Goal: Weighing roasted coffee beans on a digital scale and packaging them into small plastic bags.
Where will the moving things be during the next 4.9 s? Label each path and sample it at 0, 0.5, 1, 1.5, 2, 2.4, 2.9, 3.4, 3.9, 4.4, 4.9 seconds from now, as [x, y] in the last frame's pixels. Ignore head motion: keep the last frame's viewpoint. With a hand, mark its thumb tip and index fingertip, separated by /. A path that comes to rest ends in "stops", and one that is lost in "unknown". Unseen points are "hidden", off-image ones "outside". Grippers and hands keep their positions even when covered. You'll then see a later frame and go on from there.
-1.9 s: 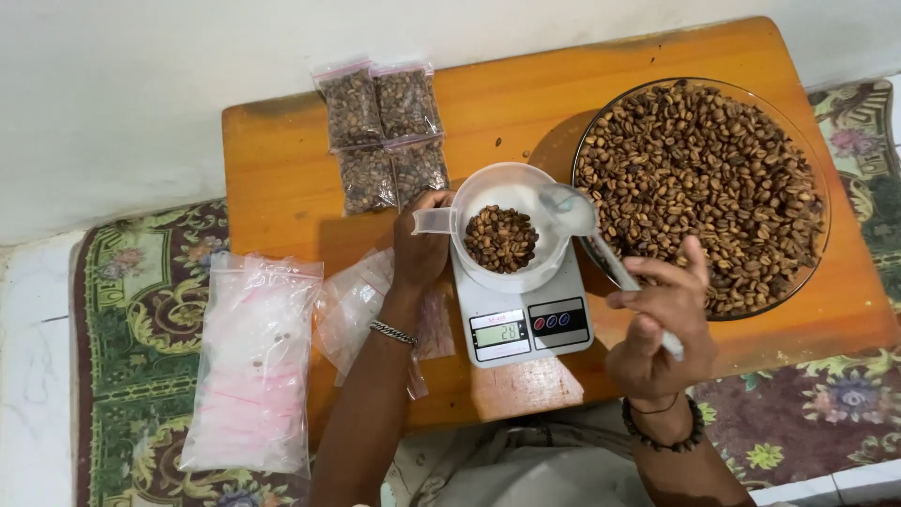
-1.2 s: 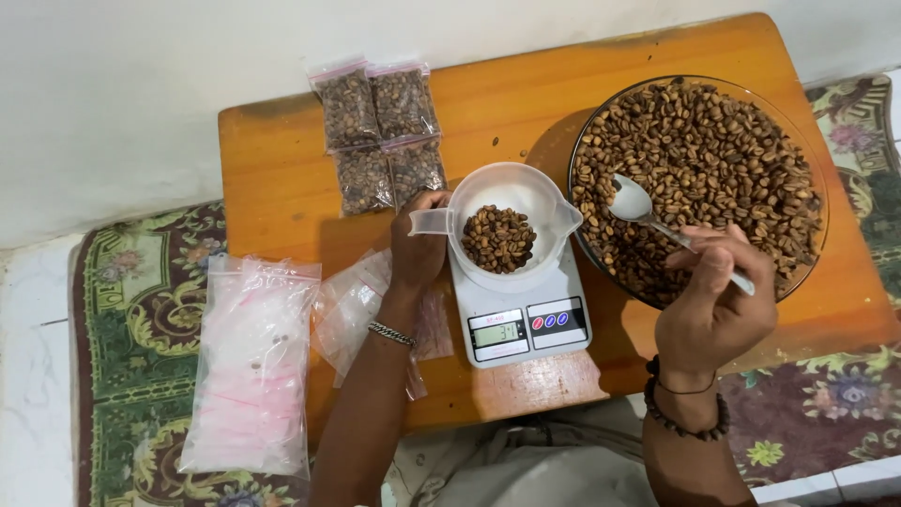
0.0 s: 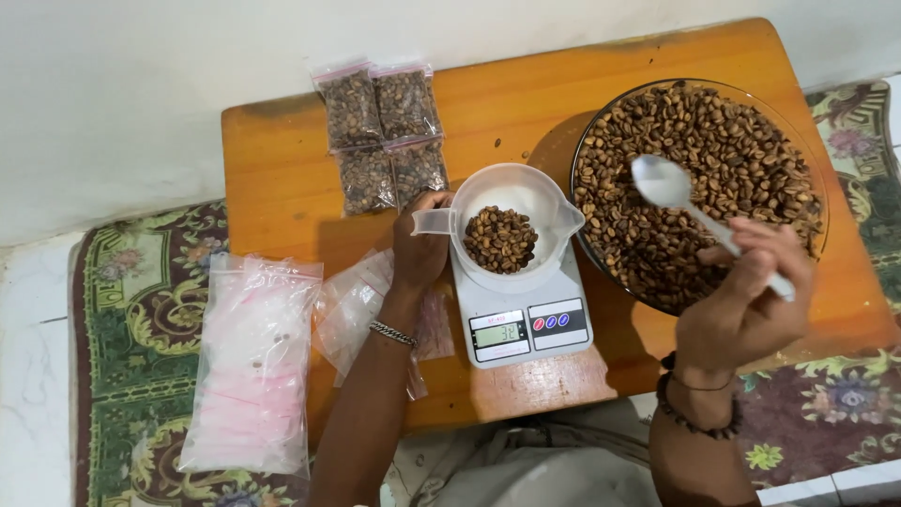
metal spoon: [701, 218] [688, 225] [706, 235] [599, 251] [689, 273] [669, 244] [684, 249] [610, 256] [605, 250] [684, 217] [704, 228]
right hand: [764, 254]/[751, 234] [739, 241]/[718, 238] [786, 262]/[757, 254] [659, 291]/[627, 278] [788, 309]/[744, 286] [730, 262]/[701, 257] [776, 300]/[738, 280] [675, 297]/[638, 289] [658, 305]/[627, 289] [725, 237]/[695, 244] [781, 260]/[752, 250]

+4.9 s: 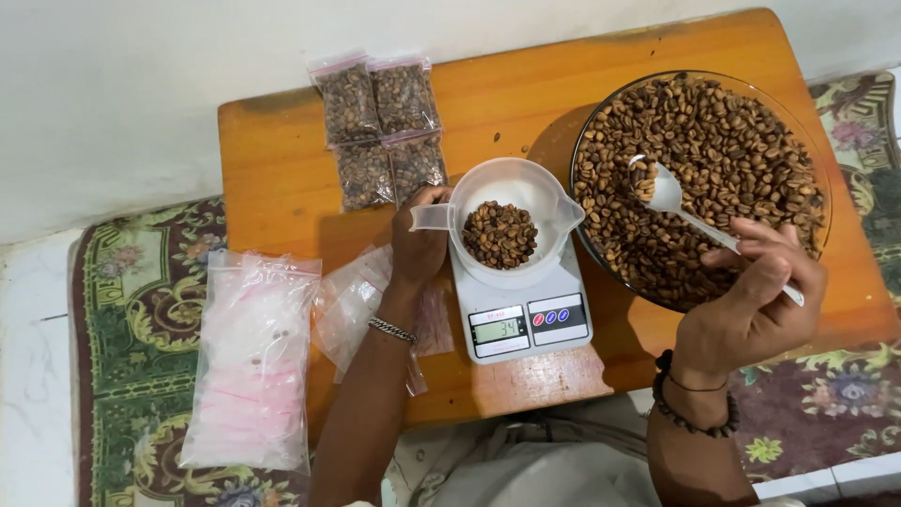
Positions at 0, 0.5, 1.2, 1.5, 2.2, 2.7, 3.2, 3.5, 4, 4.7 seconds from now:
metal spoon: [704, 227] [639, 241] [618, 248] [671, 245] [677, 220] stops
small clear zip bag with pink seal: hidden hidden hidden hidden hidden hidden [420, 315] [418, 306] [430, 303] [504, 173]
left hand: [454, 207]/[456, 196] [453, 207]/[456, 198] [453, 208]/[457, 197] [452, 205]/[456, 197] [427, 188]/[439, 183] [404, 179]/[416, 173] [402, 182]/[414, 175] [401, 181]/[415, 174] [401, 180]/[415, 174] [368, 192]/[366, 174]
right hand: [780, 258]/[752, 248] [728, 288]/[698, 276] [696, 285]/[672, 277] [815, 276]/[767, 266] [696, 189]/[725, 184] [454, 340]/[453, 335] [433, 303]/[428, 305] [438, 310]/[439, 314] [452, 307]/[455, 313] [580, 189]/[599, 166]

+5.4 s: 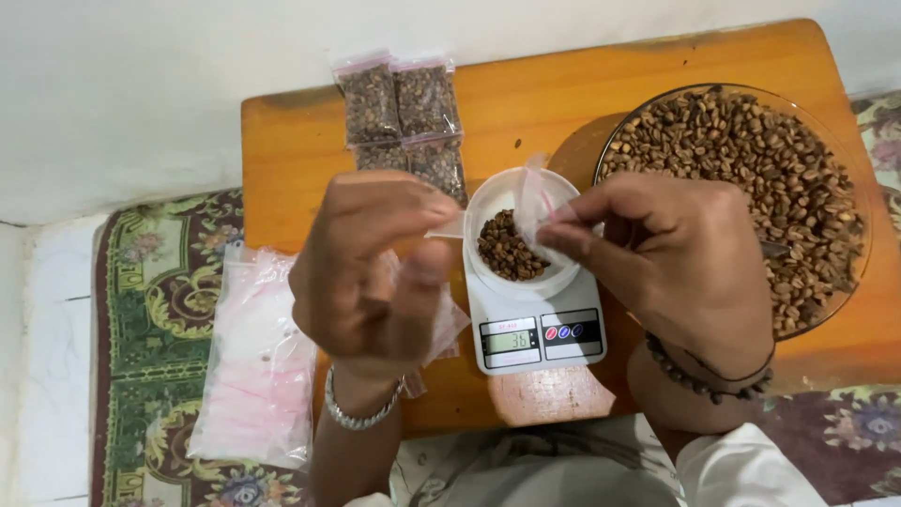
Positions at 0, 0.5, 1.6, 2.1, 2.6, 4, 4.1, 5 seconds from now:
translucent plastic measuring cup: [522, 232] [522, 232] [524, 221] [520, 228] [609, 133] [581, 108] [581, 108] [588, 105]
small clear zip bag with pink seal: [535, 208] [544, 227] [497, 241] [499, 261] [525, 274] [552, 244] [552, 244] [550, 236]
left hand: [437, 243]/[435, 223] [530, 233]/[534, 223] [464, 270]/[469, 251] [464, 283]/[469, 273] [489, 281]/[491, 279] [523, 233]/[533, 228] [528, 229]/[533, 227] [528, 229]/[539, 219]
right hand: [546, 232]/[559, 220] [550, 257]/[559, 242] [515, 184]/[521, 131] [532, 167]/[529, 182] [683, 138]/[707, 54] [672, 130]/[692, 92] [669, 129]/[690, 92] [676, 126]/[697, 93]

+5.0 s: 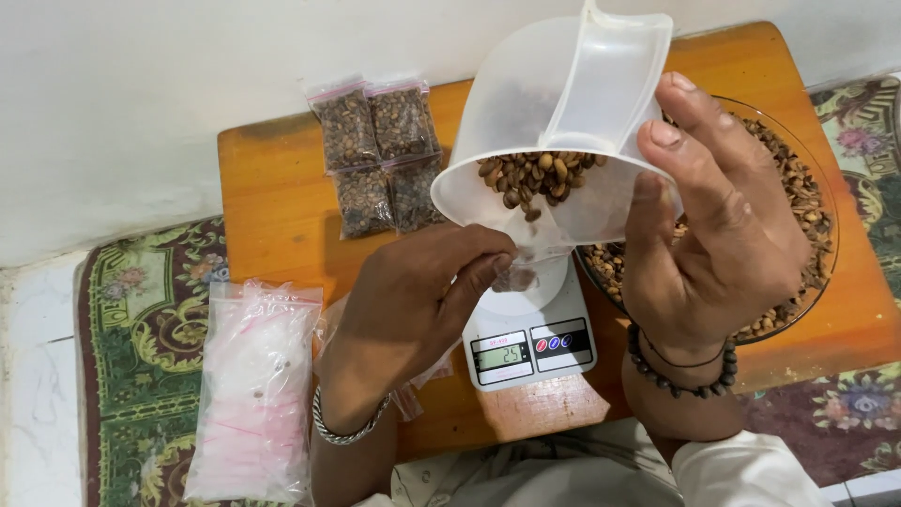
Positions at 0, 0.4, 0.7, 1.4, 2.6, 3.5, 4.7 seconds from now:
translucent plastic measuring cup: [552, 138] [553, 135] [554, 135] [551, 132] [548, 134] [545, 129] [677, 110]
small clear zip bag with pink seal: [524, 270] [527, 269] [526, 269] [530, 268] [527, 270] [525, 265] [501, 254]
right hand: [636, 160]/[649, 133] [640, 162]/[651, 138] [641, 163]/[651, 141] [639, 178]/[648, 158] [634, 182]/[649, 163] [632, 190]/[651, 173] [794, 174]/[886, 150]

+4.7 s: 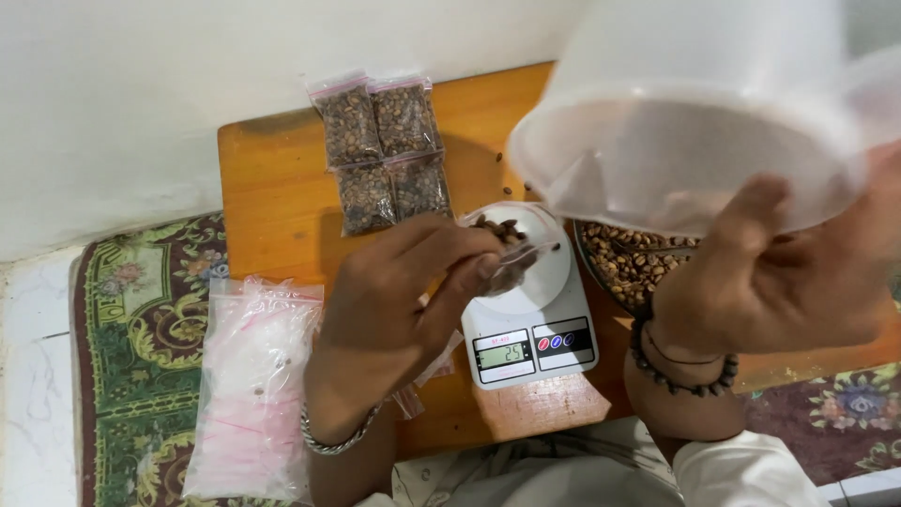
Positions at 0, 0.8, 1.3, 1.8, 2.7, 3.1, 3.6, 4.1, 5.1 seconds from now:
translucent plastic measuring cup: [690, 106] [521, 272] stops
small clear zip bag with pink seal: [507, 251] [478, 227] [473, 219] [484, 211] [547, 241] [554, 245] [535, 253] [533, 252] [512, 260]
left hand: [500, 261]/[506, 251] [463, 264]/[456, 250] [457, 256]/[451, 241] [477, 260]/[477, 244] [557, 341]/[534, 227] [565, 327]/[560, 258] [512, 243]/[527, 222] [504, 243]/[514, 224] [522, 263]/[517, 207]
right hand: [801, 173]/[897, 148] [546, 204]/[544, 187] [527, 291]/[522, 253] [512, 316]/[519, 156] [606, 224]/[595, 179] [649, 228]/[614, 198] [593, 237]/[566, 210] [609, 227]/[609, 215] [535, 255]/[545, 238]

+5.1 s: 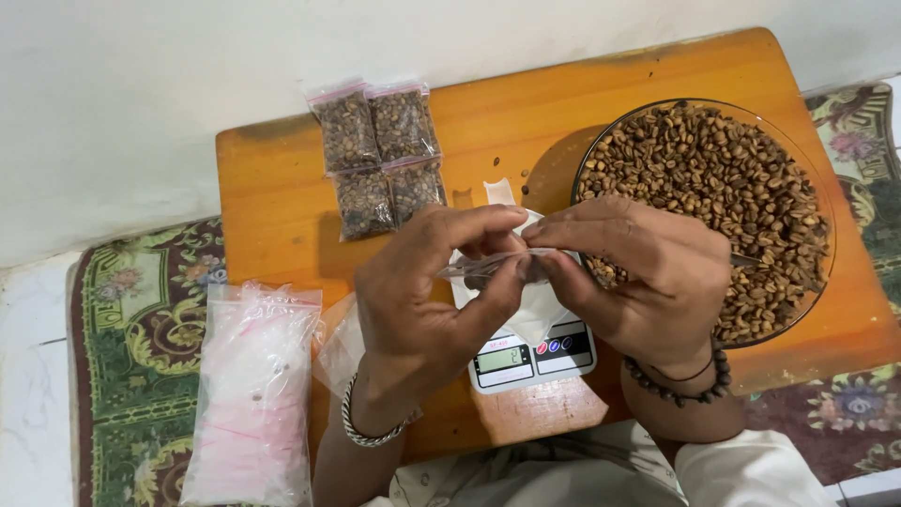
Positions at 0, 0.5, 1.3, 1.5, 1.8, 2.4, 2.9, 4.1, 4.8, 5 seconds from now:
small clear zip bag with pink seal: [510, 265] [507, 262] [543, 250] [541, 251] [538, 261] [544, 268] [568, 288] [320, 129] [359, 203] [361, 200]
left hand: [520, 267]/[515, 212] [519, 262]/[512, 221] [509, 247]/[478, 182] [505, 251]/[488, 209] [528, 273]/[483, 176] [528, 269]/[508, 204] [582, 320]/[586, 225] [309, 182]/[266, 135] [333, 223]/[331, 212] [335, 212]/[331, 221]
right hand: [533, 260]/[543, 242] [530, 260]/[544, 245] [587, 231]/[589, 217] [584, 235]/[590, 217] [577, 254]/[583, 237] [571, 260]/[575, 243] [634, 260]/[634, 240] [642, 272]/[615, 223] [674, 266]/[651, 217] [670, 261]/[647, 217]

